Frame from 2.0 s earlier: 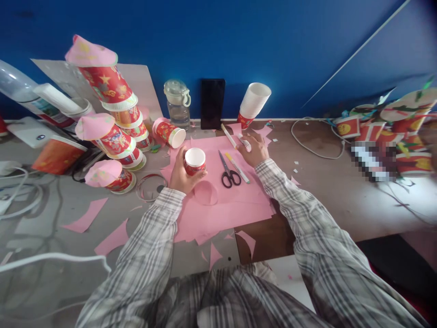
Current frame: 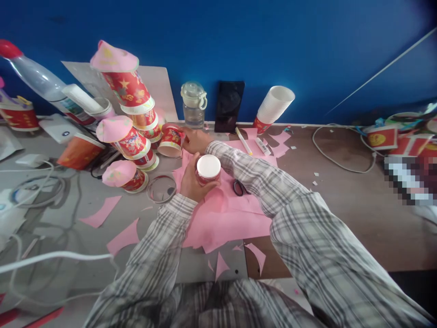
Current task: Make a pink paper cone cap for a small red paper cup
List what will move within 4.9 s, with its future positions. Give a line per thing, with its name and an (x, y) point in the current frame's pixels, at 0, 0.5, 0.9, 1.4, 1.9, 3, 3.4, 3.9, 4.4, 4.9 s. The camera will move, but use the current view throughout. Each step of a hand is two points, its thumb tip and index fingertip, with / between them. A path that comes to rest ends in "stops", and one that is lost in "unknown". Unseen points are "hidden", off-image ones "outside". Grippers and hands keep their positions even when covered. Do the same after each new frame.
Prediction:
white glue stick: (262, 146) (262, 146) (262, 146) (262, 146) (257, 146) (195, 192) (220, 190) (231, 191) (221, 186) (209, 187)
translucent glue stick cap: hidden hidden hidden hidden hidden (256, 157) (253, 163) (244, 168) (252, 164) (230, 191)
left hand: (219, 184)/(198, 154) (218, 181)/(198, 153) (215, 177)/(197, 151) (212, 174)/(196, 152) (212, 174)/(195, 150) (202, 177)/(208, 168) (224, 188)/(226, 174) (228, 189)/(234, 173) (223, 184)/(227, 171) (212, 183)/(215, 169)

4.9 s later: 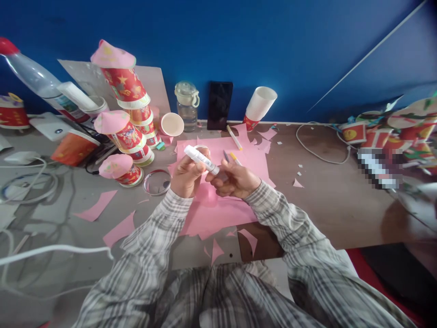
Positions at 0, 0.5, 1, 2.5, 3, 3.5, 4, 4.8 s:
white glue stick: (201, 159) (201, 158) (200, 158) (220, 166) (221, 171) (243, 152) (242, 139) (245, 144)
left hand: (205, 165)/(208, 155) (206, 162)/(205, 153) (206, 164)/(205, 155) (224, 175)/(223, 173) (224, 176)/(222, 176) (206, 164)/(198, 144) (207, 170)/(193, 145) (208, 170)/(198, 149)
right hand: (211, 166)/(215, 180) (197, 173)/(214, 171) (203, 166)/(210, 176) (219, 159)/(218, 157) (214, 176)/(215, 166) (235, 137)/(238, 144) (240, 137)/(241, 137) (198, 208)/(200, 199)

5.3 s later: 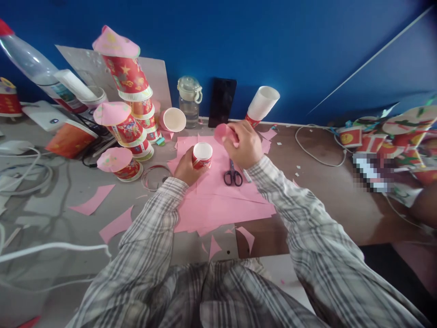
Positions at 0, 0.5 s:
pink paper cone: (223, 134) (200, 151)
right hand: (222, 141)/(219, 134) (200, 161)/(197, 146)

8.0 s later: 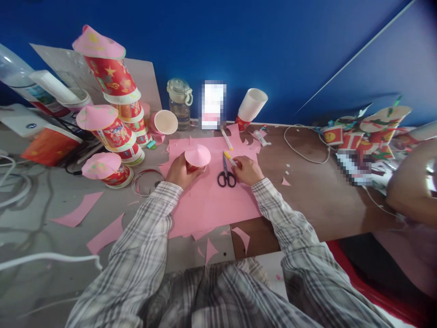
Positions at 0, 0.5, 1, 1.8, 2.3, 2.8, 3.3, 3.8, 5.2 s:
white marker pen: (232, 162) (242, 159) (215, 182) (264, 155) (228, 162) (225, 162) (235, 161) (226, 167) (229, 165)
yellow marker cap: (227, 156) (240, 145) (202, 168) hidden hidden hidden hidden hidden hidden
left hand: (203, 171)/(194, 153) (196, 167)/(179, 142) (210, 170)/(217, 170) (170, 147)/(171, 155) unknown
right hand: (233, 167)/(231, 163) (236, 159)/(237, 159) (219, 188)/(216, 187) (253, 155)/(244, 144) (214, 166)/(216, 150) (209, 168)/(215, 149) (227, 162)/(219, 152) (219, 166)/(210, 165) (220, 163)/(214, 162)

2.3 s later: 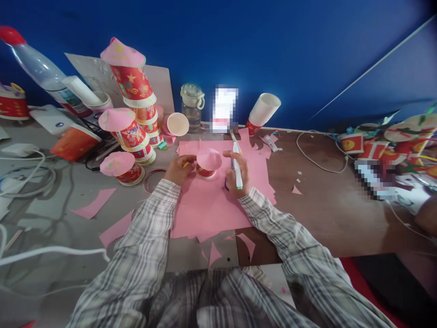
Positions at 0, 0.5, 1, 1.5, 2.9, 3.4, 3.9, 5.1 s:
right hand: (222, 169)/(225, 154) (217, 171)/(224, 152) (236, 166)/(228, 155) (228, 170)/(218, 168) (228, 167)/(223, 165) (223, 168)/(218, 165) stops

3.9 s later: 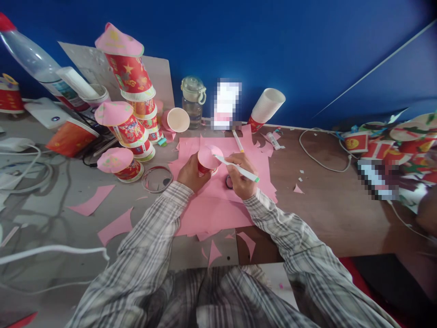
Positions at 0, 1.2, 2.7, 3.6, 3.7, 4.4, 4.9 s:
white marker pen: (236, 167) (234, 168) (240, 176) (232, 177) (232, 177) (239, 181) (234, 178)
right hand: (225, 165)/(220, 163) (223, 167)/(218, 162) (232, 173)/(221, 170) (220, 177)/(215, 170) (219, 176)/(215, 170) (226, 179)/(221, 173) (221, 178)/(217, 170)

